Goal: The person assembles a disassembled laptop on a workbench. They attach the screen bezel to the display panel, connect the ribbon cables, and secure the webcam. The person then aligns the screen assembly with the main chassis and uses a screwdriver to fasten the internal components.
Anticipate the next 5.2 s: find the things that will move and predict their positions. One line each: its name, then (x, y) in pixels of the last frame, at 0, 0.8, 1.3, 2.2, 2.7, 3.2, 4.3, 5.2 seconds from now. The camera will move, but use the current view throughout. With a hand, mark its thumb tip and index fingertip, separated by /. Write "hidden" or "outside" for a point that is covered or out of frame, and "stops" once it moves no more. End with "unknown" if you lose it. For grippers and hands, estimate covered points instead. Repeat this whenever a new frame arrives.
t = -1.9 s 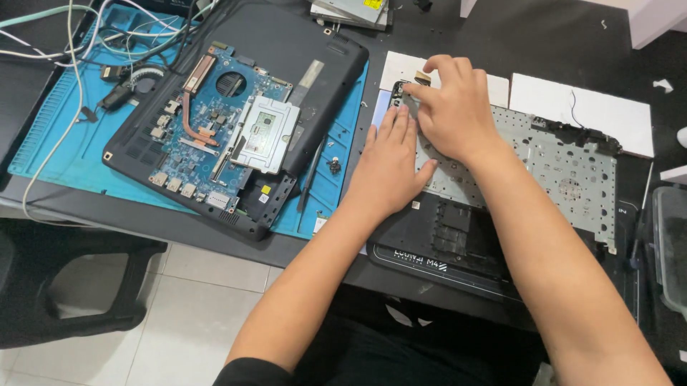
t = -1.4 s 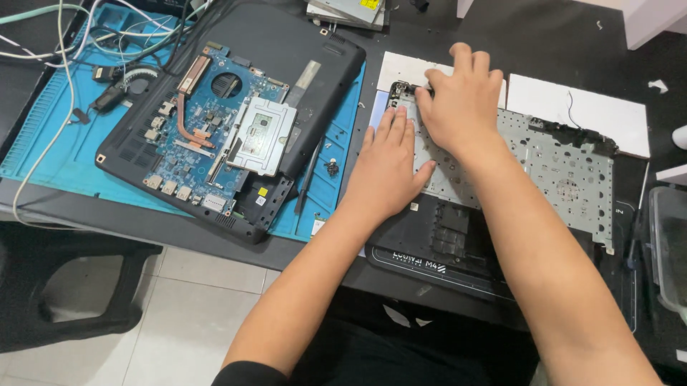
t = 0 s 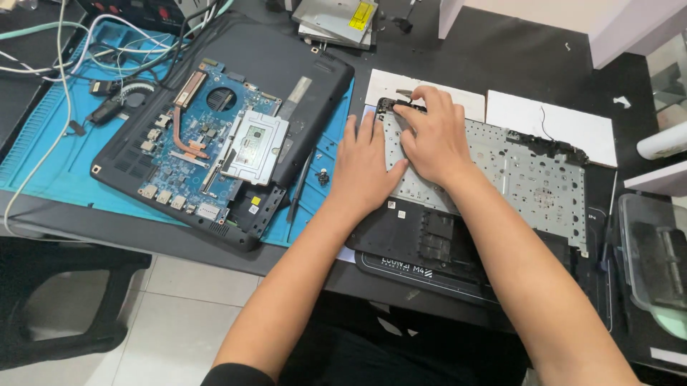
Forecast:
silver touchpad module with green circuit board: (254, 147) (254, 147) (254, 147) (254, 147) (254, 147) (256, 134) (417, 166) (510, 209)
left hand: (406, 165)/(378, 122) (389, 135)/(388, 104) (403, 146)/(399, 109) (433, 194)/(437, 156) (427, 181)/(430, 140) (267, 166)/(231, 126) (401, 154)/(404, 135) (485, 201)/(500, 179)
right hand: (407, 132)/(397, 109) (416, 125)/(416, 106) (515, 210)/(533, 164) (528, 211)/(549, 170) (524, 214)/(539, 174) (521, 206)/(536, 172) (524, 214)/(538, 176) (520, 218)/(515, 199)

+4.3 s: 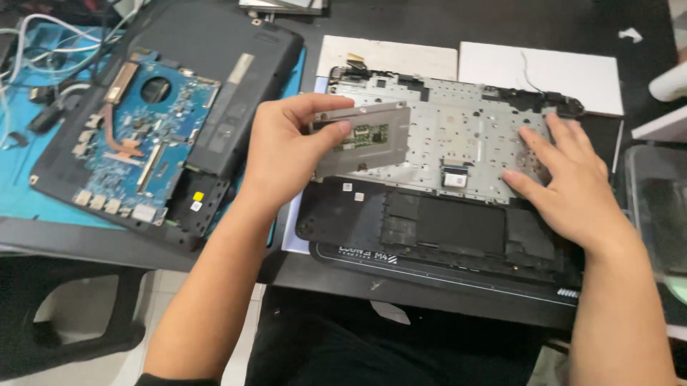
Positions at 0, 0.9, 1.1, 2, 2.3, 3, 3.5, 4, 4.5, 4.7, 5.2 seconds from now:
silver touchpad module with green circuit board: (363, 139) (476, 177) (502, 151) (492, 152) (466, 137) stops
long screwdriver with black and blue handle: (615, 163) (615, 163) (615, 163) (620, 169) (621, 171) (591, 152) (548, 212) (658, 184) (620, 184) (617, 182) (606, 179)
left hand: (347, 127)/(350, 104) (456, 169)/(472, 142) (450, 158)/(467, 113) (449, 190)/(457, 162) (444, 184)/(447, 158) (451, 173)/(474, 129) (449, 173)/(457, 171) (472, 225)/(505, 184) (471, 248)/(487, 206) stops
right hand: (511, 178)/(528, 132) (504, 183)/(498, 162) (536, 163)/(532, 149) (559, 159)/(572, 135) (619, 175)/(634, 169) (615, 166)/(611, 158) (585, 241)/(583, 205) outside outside outside (659, 160)/outside

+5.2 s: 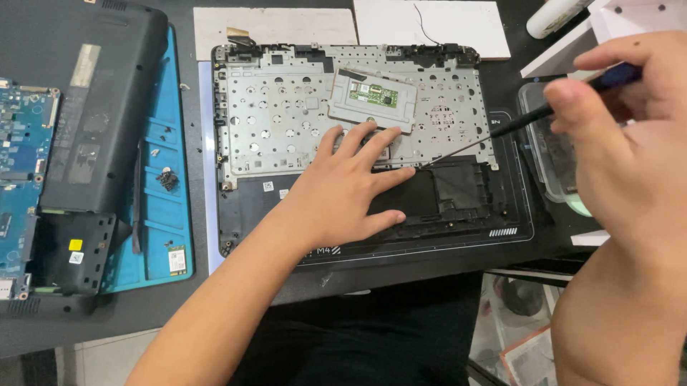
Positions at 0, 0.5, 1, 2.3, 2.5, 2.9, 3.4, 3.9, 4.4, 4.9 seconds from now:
long screwdriver with black and blue handle: (513, 125) (508, 121) (509, 121) (501, 122) (518, 110) (512, 118) (503, 122) (506, 120) (500, 111) (510, 110)
left hand: (400, 218)/(407, 171) (398, 218)/(407, 171) (394, 195)/(405, 171) (389, 191)/(400, 165) (388, 179)/(397, 150) (388, 181)/(392, 157) (389, 183)/(388, 162) (388, 185)/(388, 160) (387, 185)/(387, 159) (390, 181)/(401, 132)
right hand: (552, 95)/(586, 71) (534, 85)/(544, 58) (537, 75)/(552, 52) (521, 94)/(544, 52) (547, 87)/(572, 49) (536, 89)/(560, 52) (525, 96)/(545, 69) (543, 76)/(553, 51) (529, 81)/(541, 51) (543, 91)/(550, 51)

